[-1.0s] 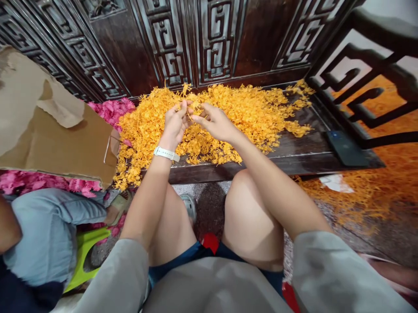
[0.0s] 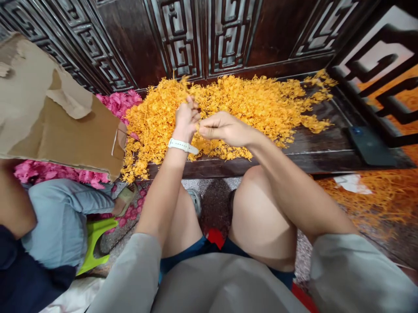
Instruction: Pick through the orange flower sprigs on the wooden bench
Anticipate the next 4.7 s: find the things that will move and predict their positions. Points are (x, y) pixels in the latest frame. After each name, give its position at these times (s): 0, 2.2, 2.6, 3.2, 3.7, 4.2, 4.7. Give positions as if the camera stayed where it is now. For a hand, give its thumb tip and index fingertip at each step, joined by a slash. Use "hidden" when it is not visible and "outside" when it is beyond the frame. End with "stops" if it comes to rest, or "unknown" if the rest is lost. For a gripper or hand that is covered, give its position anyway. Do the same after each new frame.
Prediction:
orange flower sprig: (192, 103) hidden (201, 108) (201, 106) (191, 111) (187, 91) (216, 98)
right hand: (189, 136)/(207, 144) (198, 135)/(197, 137) (208, 107)/(214, 110) (215, 92)/(218, 101) (200, 132)/(210, 146) (192, 126)/(196, 121) (206, 99)/(216, 110)

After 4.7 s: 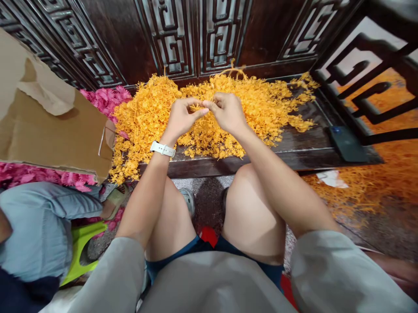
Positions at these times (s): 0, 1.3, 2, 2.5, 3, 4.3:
orange flower sprig: (210, 96) (192, 94) (173, 88) (176, 93) (163, 102) hidden
left hand: (210, 108)/(206, 106) (194, 96)/(191, 103) (177, 87)/(175, 96) (182, 82)/(181, 92) (178, 97)/(174, 101) unknown
right hand: (199, 96)/(210, 107) (228, 85)/(235, 76) (196, 107)/(197, 104) (194, 114)/(198, 100) (229, 80)/(212, 80) (193, 109)/(187, 110)

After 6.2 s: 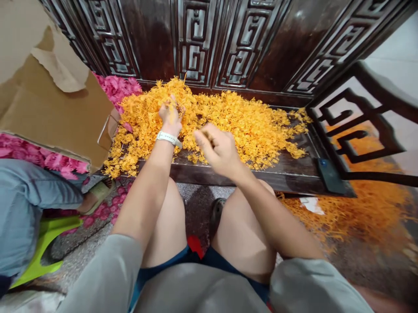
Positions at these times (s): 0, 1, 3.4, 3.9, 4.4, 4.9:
orange flower sprig: hidden (222, 106) hidden (196, 106) (220, 107) (216, 113)
right hand: (195, 136)/(197, 143) (217, 122)/(220, 116) (285, 98)/(251, 112) (230, 123)/(233, 116) (214, 127)/(222, 138) (210, 129)/(221, 140)

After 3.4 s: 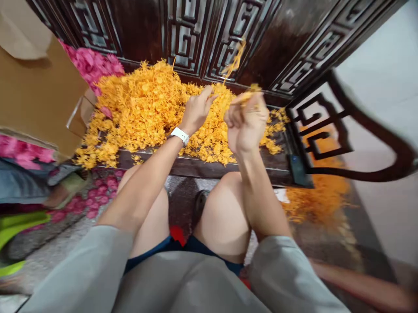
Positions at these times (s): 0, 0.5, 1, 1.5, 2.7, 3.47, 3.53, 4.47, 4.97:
orange flower sprig: hidden (186, 92) (211, 95) (206, 101) (196, 90) (191, 81) (193, 83) (188, 101) (189, 88)
right hand: (275, 89)/(241, 102) (219, 113)/(223, 107) (203, 116)/(211, 129) (199, 117)/(210, 130) (218, 111)/(218, 134) unknown

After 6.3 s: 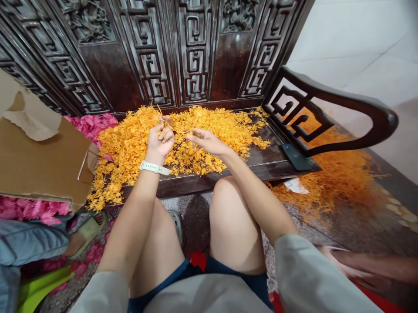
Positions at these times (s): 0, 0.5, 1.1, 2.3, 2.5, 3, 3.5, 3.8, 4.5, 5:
orange flower sprig: (163, 124) (134, 118) (154, 128) (149, 130) (163, 126) (195, 135) (186, 138) (200, 148) (181, 125) (195, 127)
left hand: (164, 123)/(162, 111) (131, 123)/(127, 122) (153, 123)/(146, 120) (153, 131)/(146, 127) (162, 121)/(163, 119) (212, 142)/(202, 144) (201, 139)/(189, 140) (214, 137)/(196, 146) (194, 128)/(194, 135) (205, 153)/(205, 154)
right hand: (186, 136)/(184, 134) (175, 184)/(169, 184) (186, 141)/(193, 151) (175, 174)/(168, 175) (202, 118)/(203, 125) (198, 121)/(202, 128) (208, 107)/(205, 123) (221, 103)/(209, 120) (185, 137)/(189, 137) (195, 138)/(199, 135)

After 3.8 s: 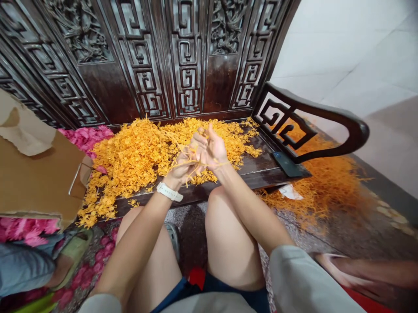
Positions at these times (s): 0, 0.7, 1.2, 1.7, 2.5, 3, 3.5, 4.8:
orange flower sprig: (193, 158) (175, 136) (189, 138) (183, 131) hidden hidden hidden hidden
left hand: (206, 147)/(190, 156) (188, 139)/(188, 145) (198, 163)/(198, 163) unknown
right hand: (212, 116)/(202, 131) (179, 148)/(183, 147) (188, 148)/(193, 145) (173, 154)/(183, 140) (317, 142)/(300, 142) (265, 145)/(267, 143) (268, 143)/(260, 143) (169, 131)/(172, 134)

